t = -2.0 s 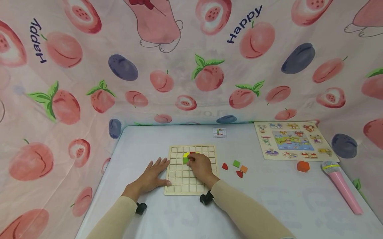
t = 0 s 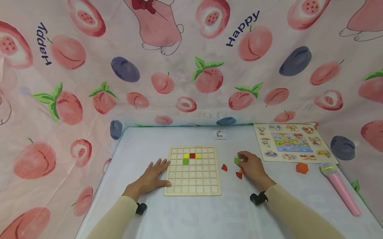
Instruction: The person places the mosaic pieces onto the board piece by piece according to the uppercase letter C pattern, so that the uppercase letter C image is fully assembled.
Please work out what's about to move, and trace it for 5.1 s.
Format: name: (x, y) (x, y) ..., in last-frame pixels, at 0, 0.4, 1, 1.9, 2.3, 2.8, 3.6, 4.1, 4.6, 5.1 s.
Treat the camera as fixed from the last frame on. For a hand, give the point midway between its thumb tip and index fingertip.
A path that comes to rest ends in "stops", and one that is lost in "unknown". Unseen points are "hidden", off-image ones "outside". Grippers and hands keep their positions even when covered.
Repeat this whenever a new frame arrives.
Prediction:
green square tile: (237, 160) (237, 160) (237, 154) (219, 151) (202, 155) (188, 161) (185, 166) stops
right hand: (238, 159) (240, 160) (240, 154) (222, 151) (205, 155) (191, 161) (187, 167) (187, 167) (192, 161) (219, 157)

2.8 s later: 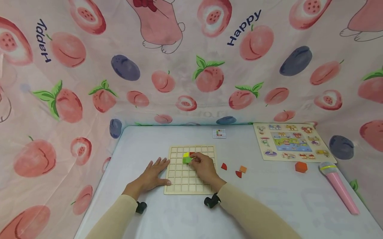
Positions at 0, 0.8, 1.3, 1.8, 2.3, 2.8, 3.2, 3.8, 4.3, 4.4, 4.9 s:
red quarter-circle tile: (224, 167) (224, 167) (224, 167) (224, 167) (224, 167) (224, 166) (225, 167) (224, 167) (225, 161) (225, 159) (218, 156)
right hand: (191, 160) (187, 166) (187, 166) (192, 160) (219, 156) (225, 165) (226, 167) (226, 168) (227, 162) (227, 160) (220, 157)

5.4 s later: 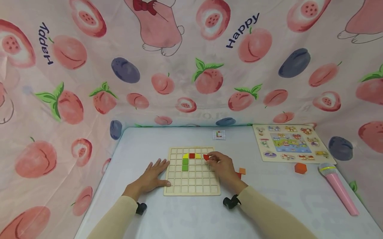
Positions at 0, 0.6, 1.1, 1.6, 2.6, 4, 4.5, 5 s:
red quarter-circle tile: (206, 157) (192, 162) (186, 170) (185, 173) stops
right hand: (208, 158) (194, 163) (187, 171) (187, 174) (188, 171) (243, 171) (244, 170) (242, 165)

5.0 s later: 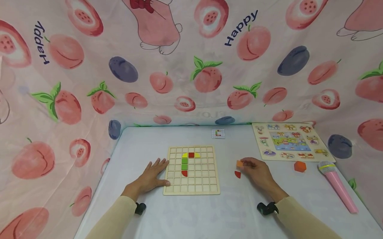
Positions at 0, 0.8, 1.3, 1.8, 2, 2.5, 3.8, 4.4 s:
orange square tile: (240, 164) (211, 163) (196, 168) (191, 172) stops
right hand: (242, 164) (212, 163) (198, 168) (193, 172) (193, 173) (193, 173) (237, 171) (239, 171)

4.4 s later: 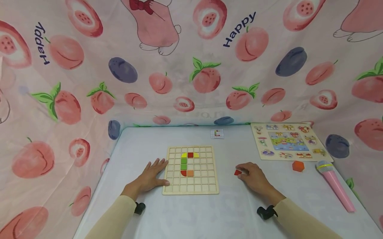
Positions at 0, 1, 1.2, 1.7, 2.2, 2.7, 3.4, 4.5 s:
red quarter-circle tile: (238, 173) (238, 171) (238, 171) (237, 172) (236, 168) (223, 163) (199, 166) (197, 173)
right hand: (238, 171) (237, 172) (238, 172) (238, 172) (236, 168) (224, 163) (199, 167) (197, 172)

